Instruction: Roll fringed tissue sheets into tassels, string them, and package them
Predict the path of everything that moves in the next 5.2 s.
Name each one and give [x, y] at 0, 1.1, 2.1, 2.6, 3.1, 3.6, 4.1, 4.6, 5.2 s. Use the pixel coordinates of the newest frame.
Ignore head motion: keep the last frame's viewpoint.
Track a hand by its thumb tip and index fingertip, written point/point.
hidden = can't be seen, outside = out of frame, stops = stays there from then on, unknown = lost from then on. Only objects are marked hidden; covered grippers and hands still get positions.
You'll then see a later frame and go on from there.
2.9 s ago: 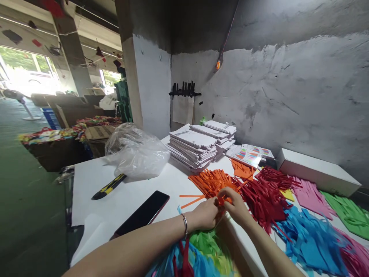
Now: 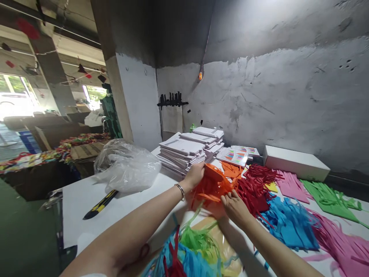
orange fringed tissue sheet: [213, 185] outside hidden hidden hidden hidden hidden hidden hidden
left hand: [210, 169]/[208, 166] outside unknown
right hand: [221, 203]/[223, 201] outside unknown

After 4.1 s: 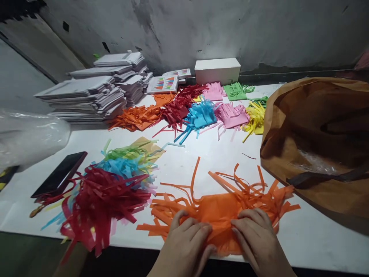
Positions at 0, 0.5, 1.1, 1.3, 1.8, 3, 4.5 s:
orange fringed tissue sheet: [221, 218] [214, 213] [210, 217] [222, 211] [217, 208] [213, 207] [209, 207]
left hand: [209, 238]/[214, 233] [194, 212]/[197, 211] [181, 216]/[187, 206] [220, 226]/[216, 226] [210, 217]/[213, 219] [204, 212]/[207, 215] [203, 211]/[204, 218]
right hand: [239, 228]/[231, 226] [229, 200]/[228, 208] [229, 198]/[231, 207] [229, 197]/[231, 207] [231, 224]/[219, 216] [221, 214]/[215, 218] [218, 212]/[216, 221]

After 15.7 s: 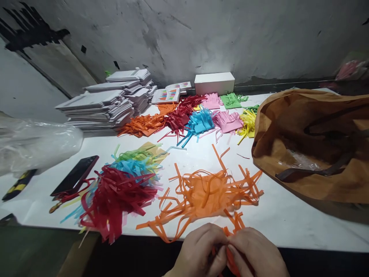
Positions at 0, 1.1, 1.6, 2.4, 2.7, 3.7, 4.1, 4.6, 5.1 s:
orange fringed tissue sheet: [232, 248] [230, 248] [117, 182] [111, 180] stops
orange fringed tissue sheet: [208, 195] [208, 195] [206, 199] [211, 212] [211, 209] [206, 211] [211, 209] [210, 209] [207, 208]
left hand: [219, 244]/[228, 248] [217, 248]/[222, 249] [56, 170]/[64, 163] [193, 195]/[192, 179] [203, 224]/[210, 219] [192, 198]/[190, 182] [194, 208]/[201, 212] [191, 209]/[197, 210] [182, 203]/[190, 200]

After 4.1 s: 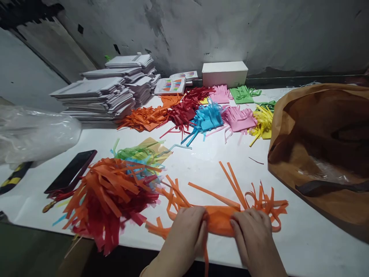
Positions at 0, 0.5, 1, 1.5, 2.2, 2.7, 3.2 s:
orange fringed tissue sheet: [219, 220] [217, 219] [214, 220] [219, 226] [213, 222] [217, 234] [225, 238]
left hand: [201, 220]/[208, 224] [197, 220]/[203, 220] [187, 213]/[195, 209] [214, 232]/[217, 238] [200, 214]/[203, 219] [211, 229]/[211, 236] [209, 234]/[211, 242]
right hand: [236, 220]/[231, 221] [232, 210]/[230, 205] [231, 234]/[220, 231] [230, 235]/[223, 233] [228, 224]/[223, 218] [229, 237]/[223, 235] [243, 241]/[239, 240]

